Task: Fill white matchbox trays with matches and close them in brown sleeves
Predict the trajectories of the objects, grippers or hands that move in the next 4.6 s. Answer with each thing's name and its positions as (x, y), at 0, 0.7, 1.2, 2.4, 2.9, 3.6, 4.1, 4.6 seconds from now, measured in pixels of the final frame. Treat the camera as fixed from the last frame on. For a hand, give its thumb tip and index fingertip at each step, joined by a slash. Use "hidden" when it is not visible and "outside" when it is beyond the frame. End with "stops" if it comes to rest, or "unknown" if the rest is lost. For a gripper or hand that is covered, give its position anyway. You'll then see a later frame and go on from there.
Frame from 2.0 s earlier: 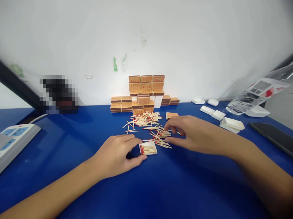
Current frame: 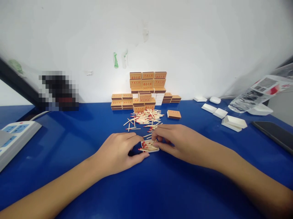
right hand: (155, 144)/(158, 146) (156, 141)/(155, 146) (147, 151)/(146, 151) (152, 145)/(153, 149) (156, 148)/(156, 150) (155, 146)/(155, 151) (161, 152)/(156, 155) (160, 144)/(160, 151)

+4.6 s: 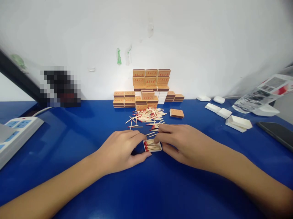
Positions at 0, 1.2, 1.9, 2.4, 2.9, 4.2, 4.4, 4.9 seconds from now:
white matchbox tray: (152, 145) (152, 145) (152, 145) (152, 146) (153, 149) (154, 149) (156, 151) (152, 152)
red-tipped match: hidden (163, 144) (167, 137) (164, 136) (153, 146) hidden hidden hidden
left hand: (148, 153)/(145, 145) (148, 152)/(145, 143) (147, 152)/(146, 144) (148, 155)/(144, 145) (152, 161)/(142, 154) (151, 158)/(150, 147) (157, 160)/(148, 148) (160, 174)/(140, 155)
right hand: (162, 143)/(163, 150) (163, 135)/(166, 138) (160, 136)/(162, 140) (169, 136)/(174, 139) (155, 138)/(163, 148) (161, 138)/(160, 143) (160, 135)/(158, 137) (159, 138)/(162, 143)

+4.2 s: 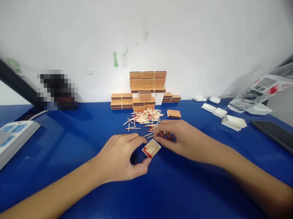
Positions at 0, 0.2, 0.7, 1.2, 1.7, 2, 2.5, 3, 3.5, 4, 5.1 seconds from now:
white matchbox tray: (152, 148) (154, 151) (150, 152) (154, 154) (155, 155) (154, 153) stops
red-tipped match: (150, 137) (150, 137) (153, 137) (154, 151) hidden hidden hidden hidden hidden hidden hidden
left hand: (149, 158)/(147, 147) (155, 159)/(146, 148) (158, 174)/(138, 156) (155, 167)/(145, 160) (160, 171)/(147, 151) (151, 161)/(148, 150) (152, 157)/(148, 150) (147, 157)/(148, 149) (147, 157)/(145, 153) (146, 157)/(148, 151) (154, 163)/(144, 161)
right hand: (158, 138)/(158, 142) (157, 135)/(156, 137) (156, 138)/(159, 143) (156, 145)/(166, 156) (158, 145)/(159, 147) (158, 148)/(156, 149) (156, 146)/(158, 149) (156, 150)/(157, 154) (153, 151)/(154, 155) (159, 143)/(159, 146) (155, 145)/(161, 151)

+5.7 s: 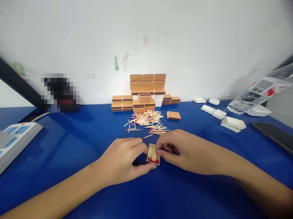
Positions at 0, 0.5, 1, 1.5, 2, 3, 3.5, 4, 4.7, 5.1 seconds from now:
white matchbox tray: (154, 155) (154, 155) (155, 152) (152, 148) stops
red-tipped match: (147, 137) (147, 137) (147, 137) (155, 140) (151, 146) hidden hidden hidden hidden hidden
small bunch of red-tipped matches: hidden hidden hidden hidden hidden (159, 135) (163, 136) (155, 148) stops
left hand: (154, 164)/(147, 156) (156, 167)/(148, 153) (157, 164)/(150, 151) (147, 153)/(146, 146) stops
right hand: (161, 152)/(164, 160) (158, 153)/(158, 157) (152, 136)/(149, 136) (157, 138)/(161, 142) (156, 145)/(159, 148) (164, 135)/(169, 137) (166, 137)/(171, 139) (158, 149)/(161, 150) (162, 147)/(165, 150) (157, 148)/(160, 152)

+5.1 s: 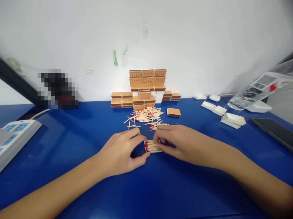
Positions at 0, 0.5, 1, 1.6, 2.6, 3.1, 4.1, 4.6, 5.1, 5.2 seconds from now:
right hand: (157, 144)/(160, 148) (158, 142)/(160, 145) (159, 142)/(159, 145) (158, 144)/(158, 148) (158, 145)/(156, 149) (159, 142)/(158, 146) (155, 143)/(158, 147) (159, 144)/(160, 148) (153, 146)/(155, 150) (152, 148)/(154, 151)

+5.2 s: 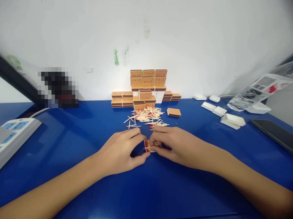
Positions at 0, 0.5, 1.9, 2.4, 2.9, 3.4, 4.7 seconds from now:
red-tipped match: hidden hidden hidden (154, 129) (153, 130) (152, 142) hidden
right hand: (152, 147)/(155, 150) (152, 147)/(155, 150) (158, 142)/(160, 146) (158, 132)/(158, 136) (157, 129)/(160, 132) (158, 139)/(161, 143) (161, 125)/(163, 128)

